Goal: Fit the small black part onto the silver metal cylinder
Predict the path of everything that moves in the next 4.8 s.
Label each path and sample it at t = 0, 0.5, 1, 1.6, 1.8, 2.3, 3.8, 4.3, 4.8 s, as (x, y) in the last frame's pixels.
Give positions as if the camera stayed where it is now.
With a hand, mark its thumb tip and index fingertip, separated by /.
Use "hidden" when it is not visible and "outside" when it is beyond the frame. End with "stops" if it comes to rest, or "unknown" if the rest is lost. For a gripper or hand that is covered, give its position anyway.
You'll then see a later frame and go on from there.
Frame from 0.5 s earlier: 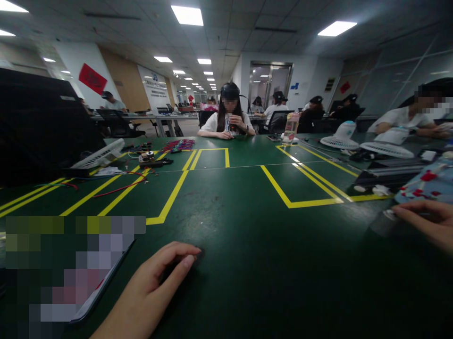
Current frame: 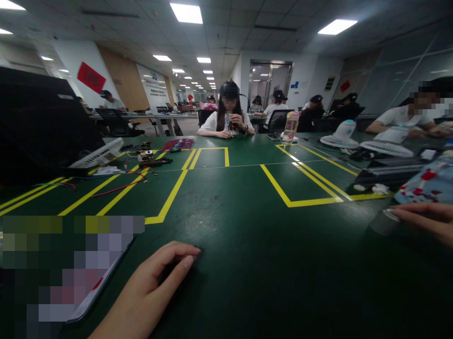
silver metal cylinder: (383, 223) (338, 231) (248, 247) (262, 246) (261, 248) (390, 222) (388, 224) (388, 224) hidden
small black ring part: hidden hidden hidden (242, 244) (249, 257) (247, 257) hidden hidden hidden

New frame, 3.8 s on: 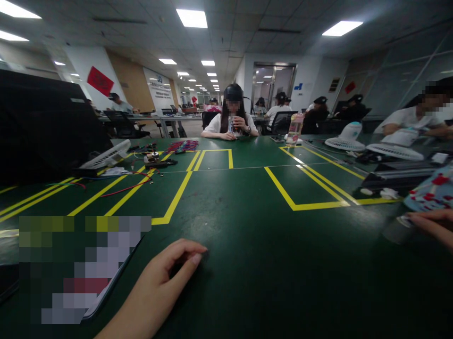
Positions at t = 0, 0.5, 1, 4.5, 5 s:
left hand: (200, 253)/(207, 252) (200, 255)/(206, 254) (201, 254)/(208, 254) (198, 268)/(200, 262) (197, 268)/(199, 261)

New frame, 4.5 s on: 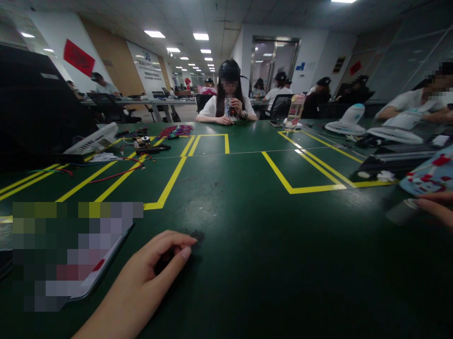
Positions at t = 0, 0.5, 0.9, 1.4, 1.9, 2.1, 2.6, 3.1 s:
silver metal cylinder: (402, 212) (402, 212) (323, 222) (248, 232) (250, 232) (254, 231) (321, 211) hidden
small black ring part: hidden hidden hidden hidden (249, 218) (245, 239) (243, 245) (243, 245)
left hand: (192, 250)/(195, 244) (191, 249)/(194, 243) (193, 249)/(198, 246) (194, 246)/(200, 244) (245, 218)/(251, 220) (242, 238)/(245, 239) (208, 238)/(215, 240) (191, 237)/(194, 243)

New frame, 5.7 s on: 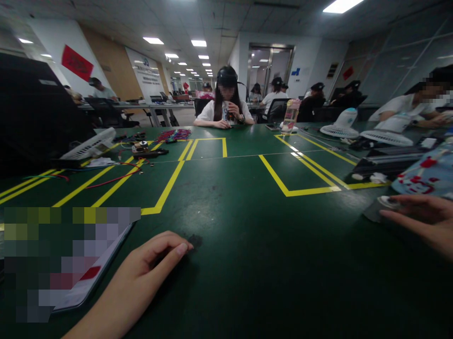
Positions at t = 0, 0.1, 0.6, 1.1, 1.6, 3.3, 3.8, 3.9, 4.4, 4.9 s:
silver metal cylinder: hidden (365, 206) (243, 234) (248, 233) (254, 233) (386, 212) (386, 212) (386, 212) (297, 221) (245, 234)
small black ring part: hidden hidden (244, 228) (245, 219) (244, 244) hidden hidden hidden hidden (246, 228)
left hand: (190, 245)/(193, 253) (192, 245)/(193, 253) (192, 245)/(197, 248) (241, 223)/(245, 224) (242, 247)/(244, 240) (183, 241)/(187, 247) (183, 241)/(186, 248) (184, 241)/(187, 247) (184, 241)/(188, 247) (223, 236)/(230, 229)

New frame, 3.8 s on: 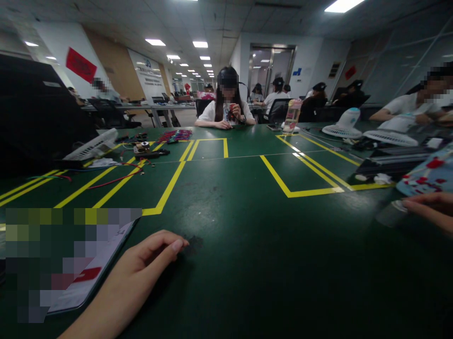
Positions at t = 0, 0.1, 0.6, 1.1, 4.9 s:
silver metal cylinder: (391, 214) (391, 214) (299, 222) (245, 235) (404, 215)
left hand: (183, 242)/(186, 249) (184, 242)/(187, 248) (185, 243)/(188, 249) (223, 237)/(231, 231) (180, 246)/(185, 251)

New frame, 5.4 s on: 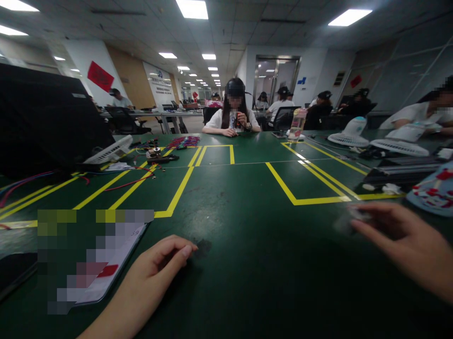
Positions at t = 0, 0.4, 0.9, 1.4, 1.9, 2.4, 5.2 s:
silver metal cylinder: (308, 235) (254, 241) (254, 240) (258, 240) (284, 225) (406, 223) hidden
small black ring part: hidden hidden (253, 227) (243, 235) (248, 250) (248, 250) hidden
left hand: (193, 247)/(197, 253) (195, 247)/(199, 250) (251, 230)/(256, 235) (242, 235)/(245, 236) (236, 245)/(241, 240) (198, 248)/(201, 247) (200, 258)/(204, 261)

